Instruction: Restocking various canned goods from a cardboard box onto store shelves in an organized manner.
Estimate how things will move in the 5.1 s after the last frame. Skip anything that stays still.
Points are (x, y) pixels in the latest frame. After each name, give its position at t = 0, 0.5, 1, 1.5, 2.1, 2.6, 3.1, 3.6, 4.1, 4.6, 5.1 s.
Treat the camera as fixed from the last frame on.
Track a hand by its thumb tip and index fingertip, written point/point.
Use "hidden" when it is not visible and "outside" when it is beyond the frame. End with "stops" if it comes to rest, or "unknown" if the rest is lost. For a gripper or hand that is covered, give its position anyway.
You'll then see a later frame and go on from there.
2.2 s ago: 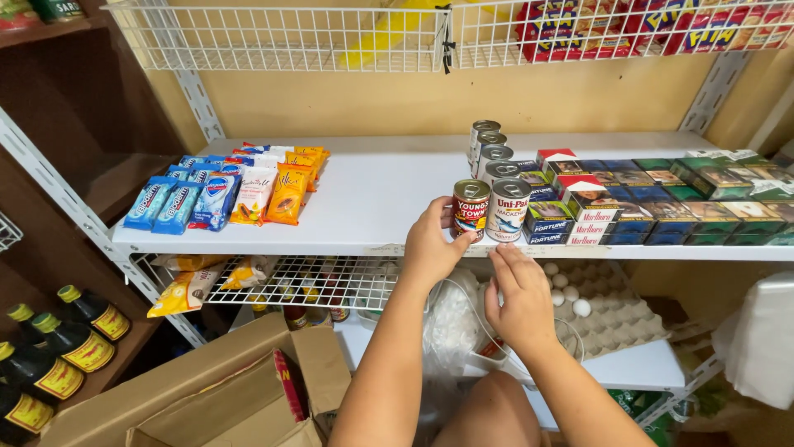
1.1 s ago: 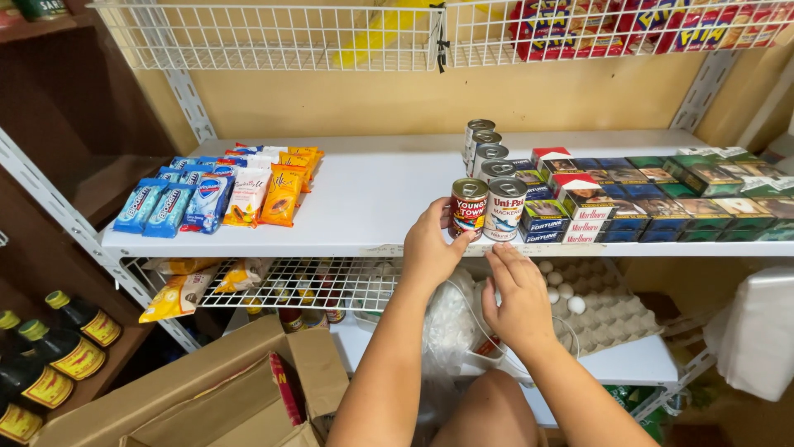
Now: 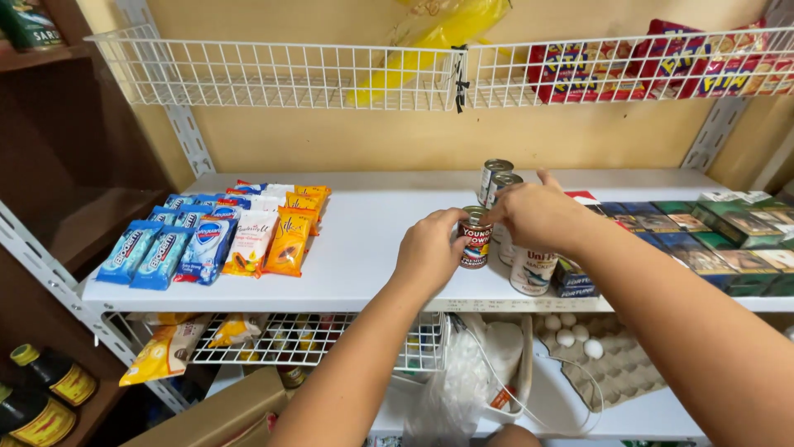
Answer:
red Young's Town sardine can: (474, 237) (470, 212) (470, 201) (473, 199) (473, 199) (472, 199) (477, 191) (468, 199) (468, 199) hidden hidden
left hand: (467, 240)/(466, 217) (465, 207)/(459, 189) (466, 197)/(461, 179) (467, 200)/(462, 172) (469, 201)/(461, 169) (469, 201)/(461, 168) (479, 195)/(466, 154) (550, 201)/(561, 151) outside outside outside
right hand: (511, 229)/(484, 227) (521, 204)/(474, 203) (515, 192)/(475, 189) (518, 190)/(476, 188) (519, 192)/(478, 186) (517, 194)/(477, 185) (516, 185)/(480, 159) (608, 195)/(567, 158) outside unknown

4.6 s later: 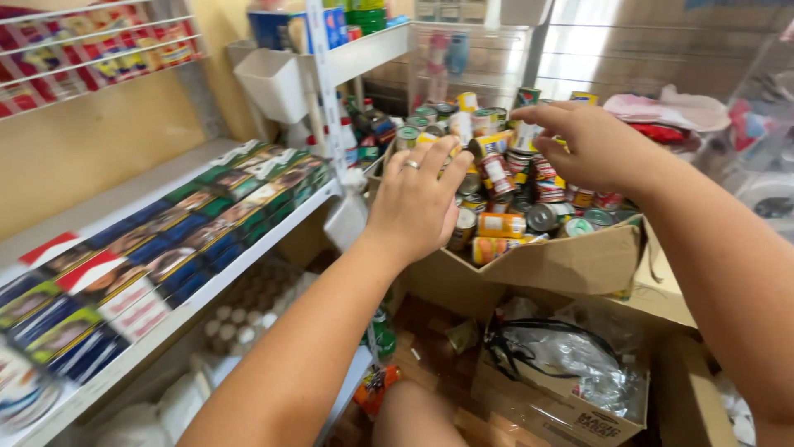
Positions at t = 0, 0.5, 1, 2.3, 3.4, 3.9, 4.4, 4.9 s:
red Young's Town sardine can: (498, 174) (498, 174) (498, 173) (486, 170) (466, 267) (472, 263) (476, 263) (479, 264)
left hand: (451, 201)/(467, 154) (493, 207)/(495, 169) (500, 203)/(485, 174) (488, 199)/(467, 168) (454, 296)/(445, 257) (459, 293)/(454, 254) (462, 292)/(450, 254) (464, 291)/(457, 263)
right hand: (540, 141)/(514, 114) (535, 176)/(523, 157) (509, 204)/(508, 162) (507, 202)/(500, 174) (479, 309)/(481, 281) (484, 303)/(502, 267) (480, 304)/(495, 266) (481, 307)/(500, 273)

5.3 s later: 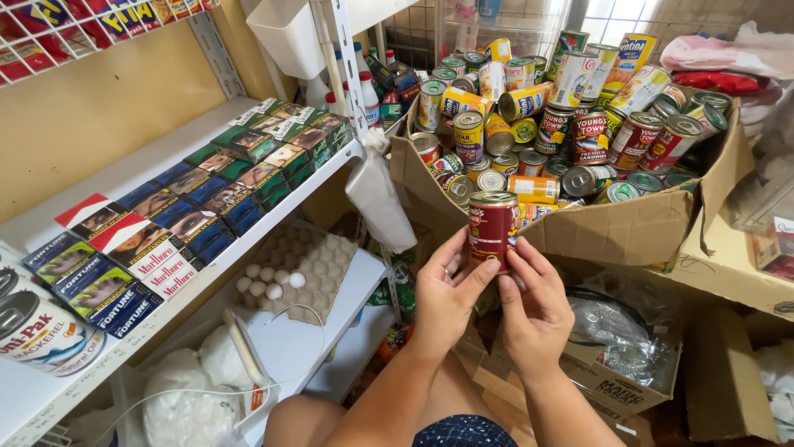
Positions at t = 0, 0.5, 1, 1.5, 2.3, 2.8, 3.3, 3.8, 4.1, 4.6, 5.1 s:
red Young's Town sardine can: (493, 232) (485, 234) (490, 233) (444, 236) outside outside outside outside outside outside outside
left hand: (492, 264)/(476, 225) (475, 259)/(474, 226) (471, 257)/(472, 226) (440, 263)/(423, 228) (76, 444)/(42, 398) outside outside outside outside outside outside
right hand: (502, 279)/(513, 254) (503, 276)/(513, 245) (497, 277)/(515, 243) (468, 277)/(468, 253) (132, 437)/(99, 414) outside outside outside outside outside outside

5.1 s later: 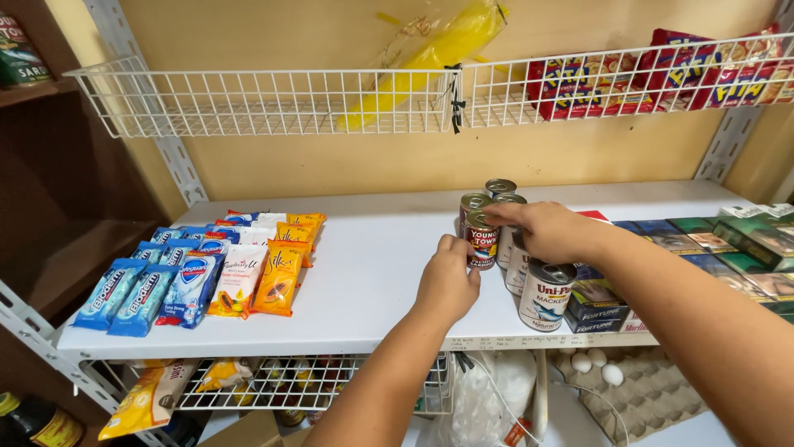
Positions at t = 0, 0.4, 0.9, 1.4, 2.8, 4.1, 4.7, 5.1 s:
red Young's Town sardine can: (481, 241) (481, 241) (482, 242) (483, 243) (632, 296) hidden hidden hidden
left hand: (475, 272)/(469, 253) (473, 272)/(460, 230) (474, 274)/(460, 224) (475, 276)/(457, 222) outside outside outside unknown
right hand: (533, 237)/(485, 207) (532, 240)/(494, 215) (534, 245)/(495, 224) (537, 248)/(494, 221) outside unknown

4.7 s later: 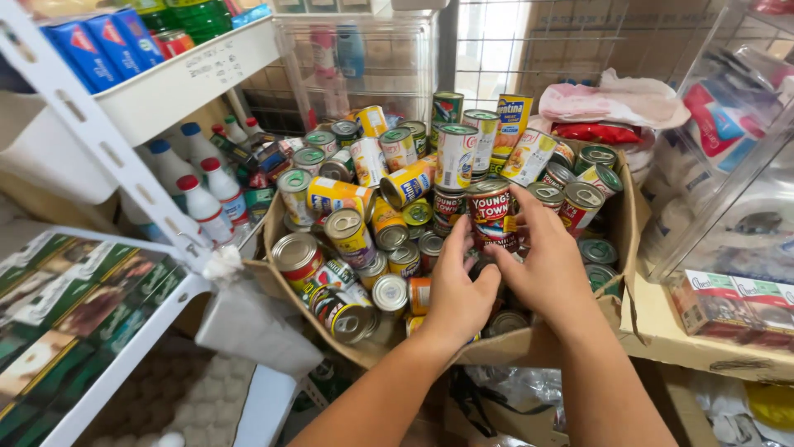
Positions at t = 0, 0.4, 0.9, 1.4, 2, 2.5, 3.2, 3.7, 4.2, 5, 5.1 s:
red Young's Town sardine can: (494, 217) (473, 301) outside outside outside outside outside outside outside outside outside
left hand: (493, 265)/(467, 215) (475, 359)/(442, 288) outside/(413, 416) outside outside outside outside outside outside outside outside
right hand: (490, 254)/(513, 189) (473, 344)/(503, 272) outside outside outside outside outside outside outside outside outside

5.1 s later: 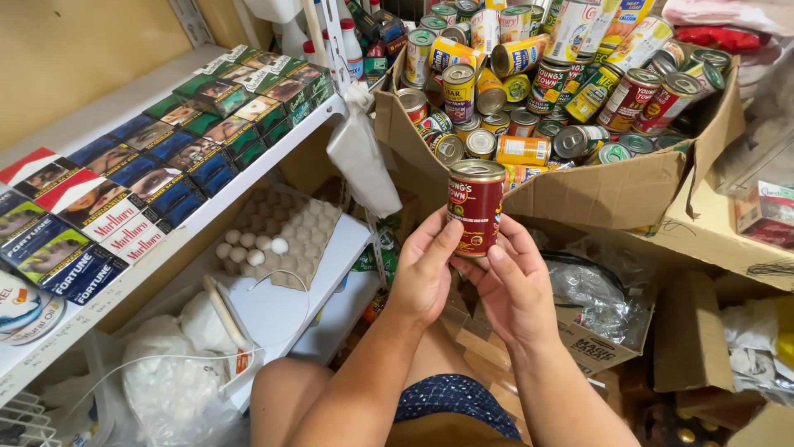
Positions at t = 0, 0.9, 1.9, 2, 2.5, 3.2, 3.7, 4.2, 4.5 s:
red Young's Town sardine can: (475, 207) (479, 212) (312, 271) (279, 287) (28, 412) outside outside outside outside
left hand: (453, 223)/(471, 203) (475, 236)/(460, 202) (301, 300)/(288, 255) (267, 320)/(251, 273) outside outside outside outside outside
right hand: (497, 250)/(491, 214) (474, 262)/(509, 230) (345, 313)/(346, 263) (311, 329)/(311, 277) (96, 446)/(72, 389) outside outside outside outside

